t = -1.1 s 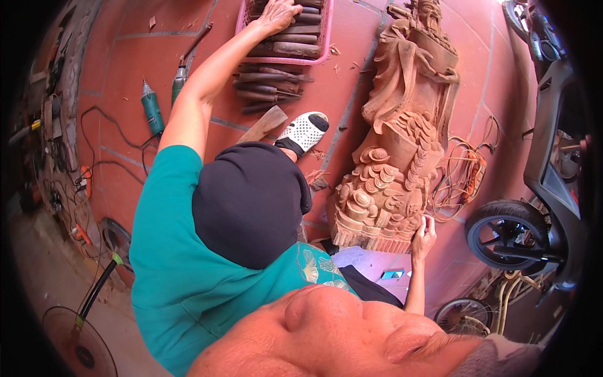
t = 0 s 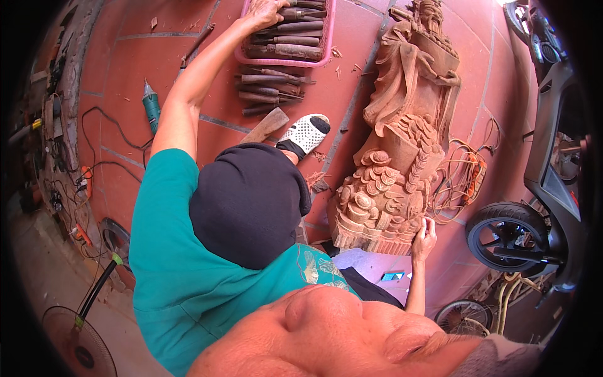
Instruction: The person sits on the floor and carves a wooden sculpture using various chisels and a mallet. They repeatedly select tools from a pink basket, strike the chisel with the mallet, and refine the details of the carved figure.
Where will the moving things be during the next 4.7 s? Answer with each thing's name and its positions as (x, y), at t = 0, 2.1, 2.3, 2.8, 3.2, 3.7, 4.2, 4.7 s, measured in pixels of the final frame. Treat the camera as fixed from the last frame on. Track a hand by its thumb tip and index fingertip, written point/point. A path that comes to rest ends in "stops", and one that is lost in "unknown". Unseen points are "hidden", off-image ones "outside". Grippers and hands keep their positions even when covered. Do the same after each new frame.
flat metal chisel with wide triangular blade: hidden hidden hidden hidden hidden (242, 36) (242, 33) (275, 42)
left hand: (279, 16)/(290, 2) (303, 67)/(302, 65) (300, 72)/(300, 70) (246, 26)/(245, 19) (250, 33)/(245, 31) (227, 20)/(224, 24) (220, 20)/(220, 23) (243, 23)/(236, 23)

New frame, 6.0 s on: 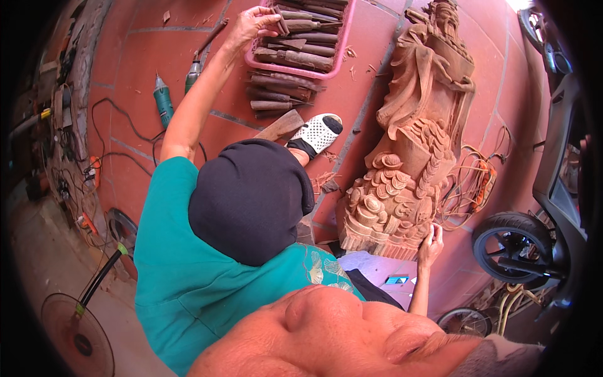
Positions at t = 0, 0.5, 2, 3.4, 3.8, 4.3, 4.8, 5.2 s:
small flat grey bar: (281, 21) (234, 70) hidden hidden (220, 70) stops
long chisel with dark wooden handle: hidden hidden hidden (284, 35) (295, 50) (300, 61) (300, 69) (340, 109)
left hand: (277, 15)/(277, 15) (229, 55)/(225, 50) (304, 11)/outside (286, 39)/(287, 29) (291, 52)/(291, 55) (294, 57)/(302, 65) (302, 65)/(305, 71) (340, 111)/(340, 114)
right hand: (433, 226)/(431, 225) (433, 226)/(431, 225) (432, 227)/(431, 226) (432, 226)/(431, 225) (432, 226)/(430, 225) (432, 225)/(430, 225) (431, 225)/(430, 224) (420, 165)/(427, 155)

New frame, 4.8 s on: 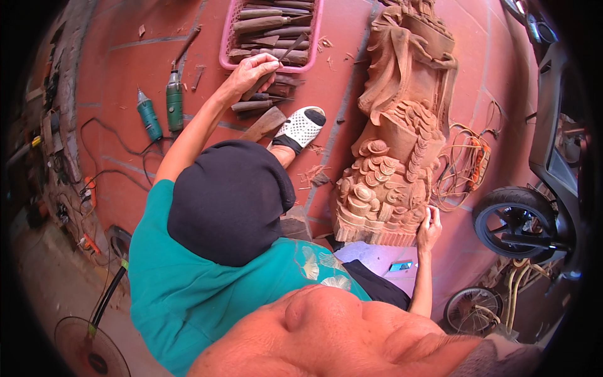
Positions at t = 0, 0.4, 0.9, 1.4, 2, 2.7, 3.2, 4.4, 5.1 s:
long chisel with dark wooden handle: (275, 66) (317, 101) (337, 132) (333, 122) (332, 112) (256, 33) hidden hidden hidden
left hand: (277, 61)/(281, 67) (317, 103)/(318, 105) (336, 138)/(335, 135) (329, 133)/(329, 122) (326, 119)/(330, 104) (270, 39)/(268, 30) (276, 8)/(282, 3) (298, 1)/outside outside
right hand: (428, 208)/(426, 208) (407, 148)/(414, 138) (371, 132)/(377, 135) (441, 122)/(439, 124) (387, 131)/(377, 130) (427, 116)/(428, 107) stops

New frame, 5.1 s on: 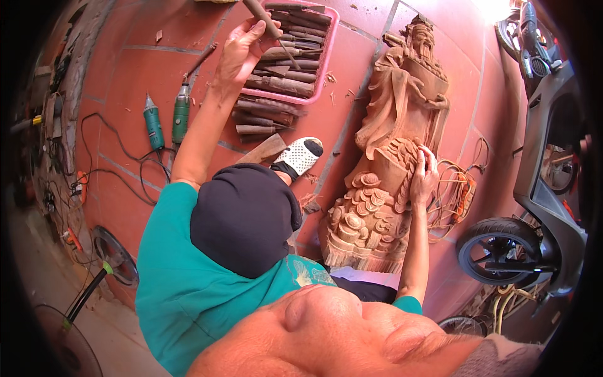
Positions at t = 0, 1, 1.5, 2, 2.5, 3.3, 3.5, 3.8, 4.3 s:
narrow chisel with brown wooden handle: (271, 28) (280, 49) (274, 56) (271, 58) (264, 55) (258, 55) (258, 55) (258, 55) (246, 43)
left hand: (259, 21)/(269, 16) (264, 37)/(277, 39) (269, 43)/(270, 47) (272, 44)/(267, 50) (269, 41)/(260, 46) (265, 42)/(255, 44) (264, 40)/(254, 43) stops

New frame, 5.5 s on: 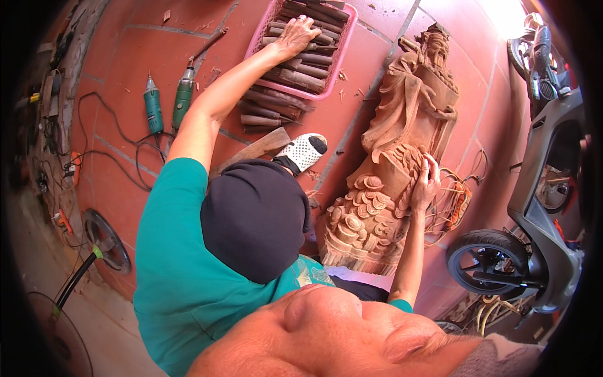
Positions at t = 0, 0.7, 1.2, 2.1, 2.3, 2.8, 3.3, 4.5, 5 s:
gouge with light wooden handle: hidden hidden hidden (320, 22) (317, 26) (315, 36) (312, 38) hidden hidden
left hand: (311, 33)/(319, 30) (299, 21)/(297, 15) (303, 13)/(302, 9) (310, 26)/(317, 23) (310, 36)/(321, 31) (312, 51)/(332, 31) (312, 49)/(328, 25) (299, 17)/(302, 12) (303, 22)/(302, 21)

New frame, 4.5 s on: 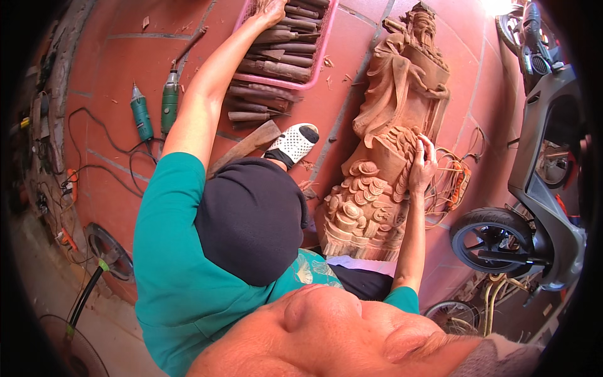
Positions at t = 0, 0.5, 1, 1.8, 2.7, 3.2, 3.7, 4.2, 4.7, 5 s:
slim gouge with brown wooden handle: hidden hidden hidden (295, 9) (292, 25) (285, 25) hidden hidden hidden hidden
left hand: (279, 8)/(283, 2) (284, 12)/(283, 12) (283, 13)/(283, 10) (284, 5)/(292, 10) (284, 24)/(294, 25) (280, 25)/(284, 25) (265, 3)/outside (271, 6)/outside outside outside

